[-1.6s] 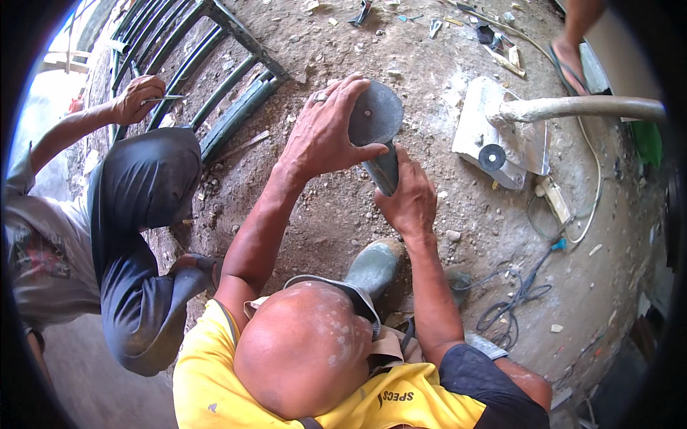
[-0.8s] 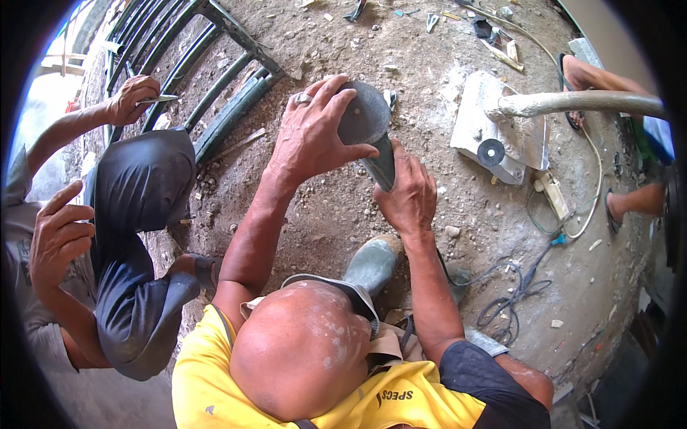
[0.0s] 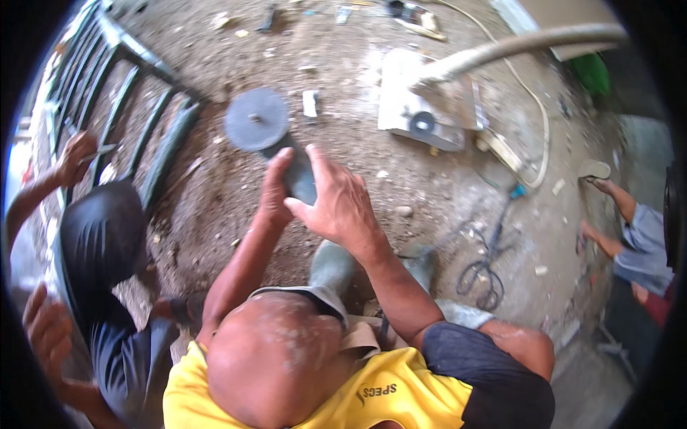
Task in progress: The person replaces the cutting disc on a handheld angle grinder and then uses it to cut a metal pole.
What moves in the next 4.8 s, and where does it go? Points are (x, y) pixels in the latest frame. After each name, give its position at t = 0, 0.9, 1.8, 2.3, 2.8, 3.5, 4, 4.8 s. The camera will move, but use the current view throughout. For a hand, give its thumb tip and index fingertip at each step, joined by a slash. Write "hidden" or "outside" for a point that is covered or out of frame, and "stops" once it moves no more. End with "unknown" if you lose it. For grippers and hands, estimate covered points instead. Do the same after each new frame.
blue-grey angle grinder: (295, 169) (319, 212) (363, 224) (362, 233) stops
large dark cutting disc: (257, 119) (297, 142) (368, 155) (368, 165) stops
metal lock nut: hidden (466, 144) (389, 151) (383, 164) stops
left hand: (287, 149)/(304, 149) (316, 188)/(328, 178) (379, 207)/(381, 201) (378, 216)/(378, 206) (378, 218)/(380, 212) stops
right hand: (295, 200)/(318, 145) (456, 144)/(464, 139) (403, 163)/(389, 136) (396, 178)/(380, 154) (389, 180)/(384, 156) (387, 182)/(383, 160) (386, 189)/(393, 153) (387, 188)/(399, 162)

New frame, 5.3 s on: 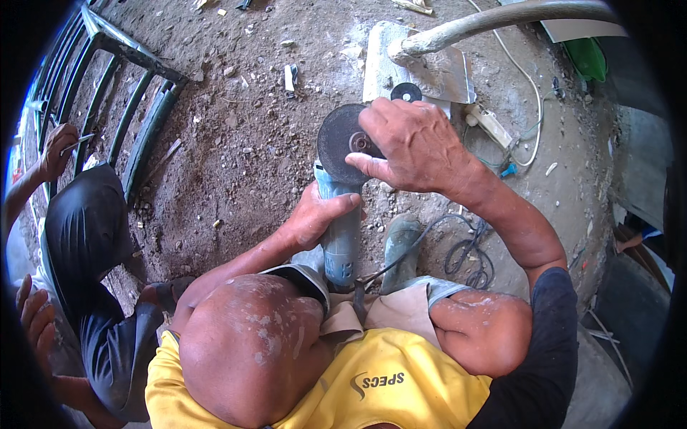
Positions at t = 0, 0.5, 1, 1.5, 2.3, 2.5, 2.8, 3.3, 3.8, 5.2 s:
blue-grey angle grinder: (340, 214) (342, 216) (341, 216) (341, 216) (341, 217) (341, 216) (340, 215) (340, 197) (335, 182) (322, 214)
large dark cutting disc: (348, 143) (351, 145) (351, 146) (354, 147) (354, 147) (355, 146) (353, 146) (364, 152) (356, 120) (345, 140)
metal lock nut: (360, 142) (363, 145) (363, 147) (364, 148) (360, 147) (358, 146) (357, 145) (359, 133) (361, 121) hidden
left hand: (355, 197)/(357, 190) (358, 200)/(359, 189) (358, 201)/(359, 189) (359, 200)/(359, 188) (357, 201)/(358, 188) (357, 201)/(359, 189) (356, 200)/(357, 188) (368, 200)/(360, 171) (366, 185)/(342, 151) (268, 171)/(344, 167)
right hand: (362, 154)/(381, 132) (364, 163)/(382, 135) (361, 163)/(382, 136) (363, 162)/(381, 136) (375, 161)/(379, 126) (379, 171)/(382, 136) (371, 163)/(393, 144) (374, 148)/(394, 134) (369, 212)/(373, 168) (361, 255)/(341, 226)

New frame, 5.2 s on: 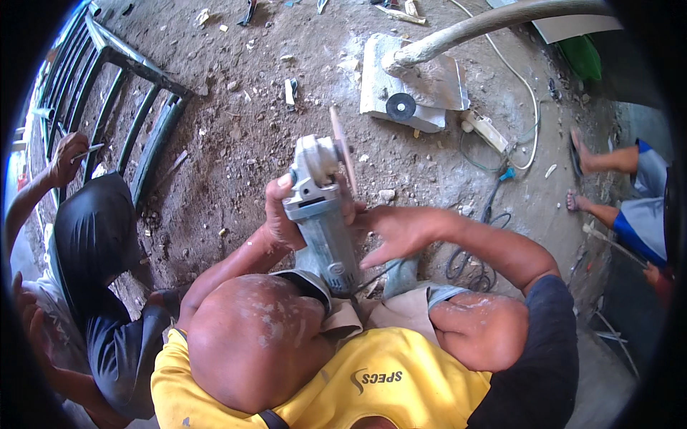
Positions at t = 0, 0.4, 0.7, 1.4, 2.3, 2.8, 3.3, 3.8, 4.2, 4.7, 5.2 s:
blue-grey angle grinder: (322, 220) (317, 240) (301, 253) (313, 244) (250, 212) (234, 200) (250, 209) (251, 208) (251, 229) (246, 224) (262, 218)
large dark cutting disc: (342, 150) (326, 168) (308, 192) (331, 185) (230, 152) (216, 139) (229, 155) (241, 130) (234, 139) (223, 132) (244, 120)
left hand: (272, 180)/(343, 176) (274, 169)/(348, 170) (272, 167)/(344, 165) (250, 201)/(317, 177) (187, 195)/(245, 152) (187, 193)/(244, 152) (194, 206)/(249, 164) (207, 207)/(256, 166) (188, 217)/(239, 169) (171, 214)/(235, 166) (150, 198)/(248, 146)
right hand: (361, 259)/(342, 233) (343, 170)/(342, 154) (328, 201)/(343, 183) (336, 172)/(328, 196) (221, 173)/(171, 117) (223, 141)/(185, 105) (225, 188)/(179, 110) (257, 145)/(216, 99) (243, 130)/(213, 106) (229, 123)/(202, 107) (268, 77)/(263, 54)

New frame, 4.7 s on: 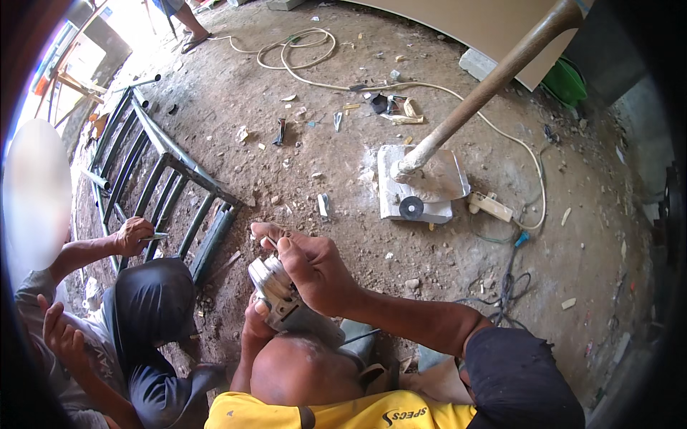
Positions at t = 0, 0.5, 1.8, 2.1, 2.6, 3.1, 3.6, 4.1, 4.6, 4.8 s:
blue-grey angle grinder: (292, 309) (303, 304) (347, 255) (345, 257) (346, 259) (345, 260) (348, 261) stops
large dark cutting disc: (275, 247) (288, 238) (333, 185) (330, 188) (332, 189) (334, 191) (339, 192) stops
metal lock nut: hidden hidden (334, 182) (332, 186) (335, 187) (336, 189) (341, 191) stops
blue plug with black cord: (522, 238) (522, 238) (520, 236) (525, 235) (524, 211) (508, 197) (508, 204) (501, 250) (499, 216) (498, 211)
white power strip: (492, 207) (492, 207) (492, 207) (492, 207) (492, 207) (491, 212) (492, 215) (506, 215) stops
left hand: (239, 297)/(283, 268) (223, 285)/(292, 256) (351, 254)/(354, 236) (348, 255)/(351, 238) (349, 258)/(354, 240) (352, 259)/(351, 240) stops
right hand: (280, 245)/(260, 231) (300, 222)/(295, 191) (509, 240)/(515, 246) (515, 242)/(515, 246) (513, 228)/(516, 217) (504, 224)/(504, 215) (503, 212)/(504, 197) (505, 253)/(502, 253) (504, 218)/(503, 220) (505, 211)/(506, 212)

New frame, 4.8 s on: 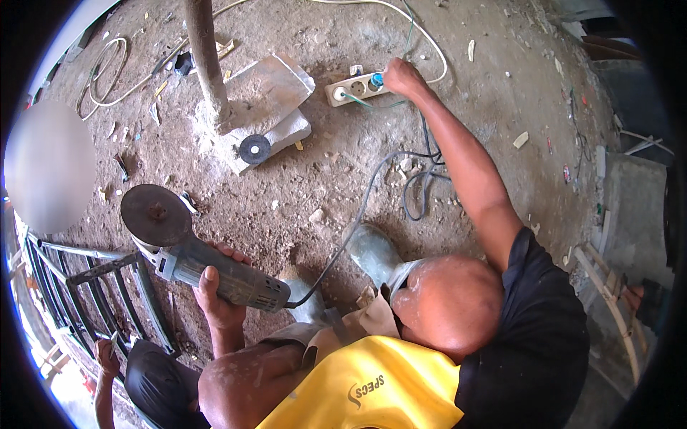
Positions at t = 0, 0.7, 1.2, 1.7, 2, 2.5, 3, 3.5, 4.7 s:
blue-grey angle grinder: (211, 273) (213, 272) (213, 272) (208, 269) (205, 264) (265, 176) (392, 63) (371, 92) (267, 88)
large dark cutting disc: (156, 214) (158, 215) (158, 216) (162, 214) (164, 210) (273, 71) outside (380, 25) (279, 56)
blue plug with black cord: (377, 79) (372, 88) (367, 84) (400, 82) (419, 82) (447, 84) stops
white power strip: (356, 89) (356, 89) (343, 90) (384, 82) (425, 76) stops
left hand: (209, 271)/(209, 242) (210, 269)/(212, 242) (211, 272)/(212, 242) (212, 269)/(218, 250) (222, 261)/(225, 242) (286, 196)/(264, 150) (386, 168)/(365, 92) (384, 169)/(350, 119) outside
right hand: (385, 75)/(389, 75) (387, 94)/(390, 95) (377, 81)/(378, 83) (409, 71)/(410, 71) (454, 72)/(456, 70) (309, 245)/(268, 189) (400, 91)/(380, 74) (365, 106)/(362, 96) (263, 107)/(263, 99)

